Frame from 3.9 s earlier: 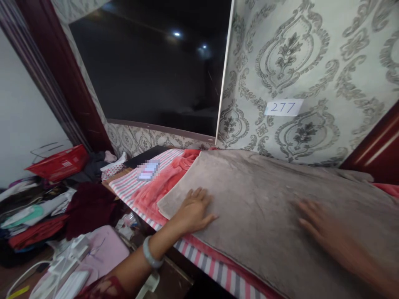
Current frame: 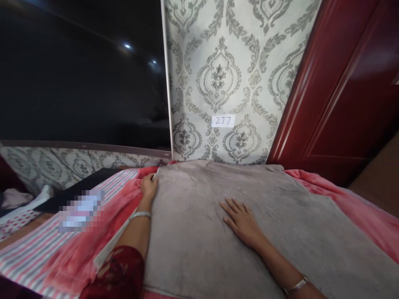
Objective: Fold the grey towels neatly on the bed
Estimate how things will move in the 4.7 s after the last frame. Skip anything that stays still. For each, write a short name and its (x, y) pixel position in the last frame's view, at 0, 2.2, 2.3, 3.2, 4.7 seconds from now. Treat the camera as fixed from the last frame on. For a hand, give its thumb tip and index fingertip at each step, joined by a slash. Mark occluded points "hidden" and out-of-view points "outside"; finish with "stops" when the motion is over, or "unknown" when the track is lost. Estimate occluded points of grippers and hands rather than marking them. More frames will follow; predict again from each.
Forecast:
grey plush towel: (228, 216) hidden (233, 216) (240, 219) (222, 214)
right hand: (224, 217)/(220, 204) (229, 199)/(229, 190) (230, 199)/(230, 190) (204, 255)/(194, 230) (326, 194)/(323, 197)

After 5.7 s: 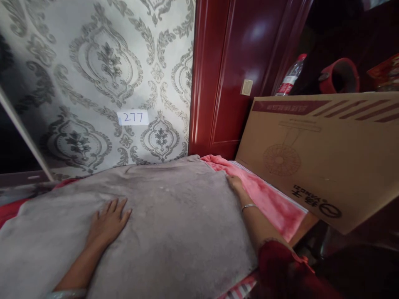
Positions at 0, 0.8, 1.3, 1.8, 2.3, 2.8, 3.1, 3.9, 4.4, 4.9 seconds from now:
grey plush towel: hidden (144, 223) (144, 223) (144, 222) (143, 223) (146, 232) stops
left hand: (128, 210)/(124, 200) (130, 208)/(126, 199) (131, 207)/(126, 198) (131, 207)/(126, 198) (131, 207)/(127, 198) (129, 211)/(130, 203) (113, 228)/(116, 212) (60, 259)/(64, 239) (150, 231)/(155, 225) (169, 231)/(169, 237)

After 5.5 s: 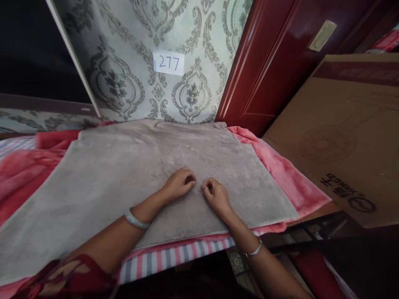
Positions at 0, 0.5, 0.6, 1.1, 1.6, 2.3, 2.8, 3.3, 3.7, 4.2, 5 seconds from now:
left hand: (193, 183)/(195, 183) (198, 184)/(200, 187) (197, 183)/(199, 186) (197, 182)/(199, 182) (197, 184)/(197, 177) (197, 184)/(197, 177) (196, 186)/(198, 177) (200, 192)/(200, 177) (201, 195)/(200, 173) (201, 196)/(197, 171) (200, 194)/(197, 171)
right hand: (205, 187)/(204, 189) (205, 184)/(203, 185) (204, 185)/(201, 183) (202, 185)/(201, 186) (203, 185)/(202, 187) (202, 185)/(202, 185) (205, 178)/(208, 180) (266, 272)/(277, 284) (235, 211)/(228, 212) (201, 190)/(201, 190) (198, 189)/(201, 191)

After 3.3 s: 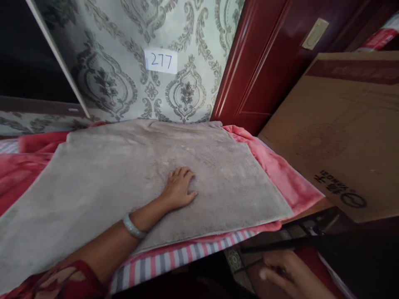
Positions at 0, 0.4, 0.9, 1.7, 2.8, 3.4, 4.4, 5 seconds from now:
left hand: (195, 193)/(195, 178) (196, 197)/(195, 174) (196, 198)/(192, 172) (195, 195)/(192, 172) (191, 187)/(192, 165) (194, 192)/(190, 168) (192, 186)/(189, 168) (194, 178)/(189, 162)
right hand: (261, 272)/(272, 284) (229, 213)/(222, 213) (196, 191)/(196, 192) (193, 191)/(196, 192) (198, 188)/(196, 191) unknown

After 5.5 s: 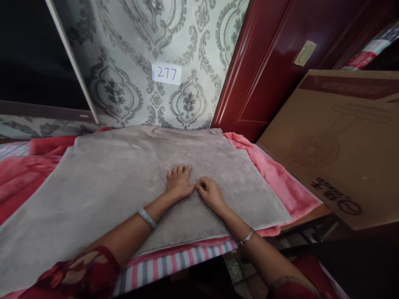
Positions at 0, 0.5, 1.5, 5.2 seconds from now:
left hand: (195, 183)/(190, 166) (194, 184)/(192, 165) (201, 198)/(204, 179) (12, 205)/(12, 216)
right hand: (199, 186)/(197, 188) (197, 187)/(198, 189) (272, 263)/(281, 281) (226, 216)/(222, 199)

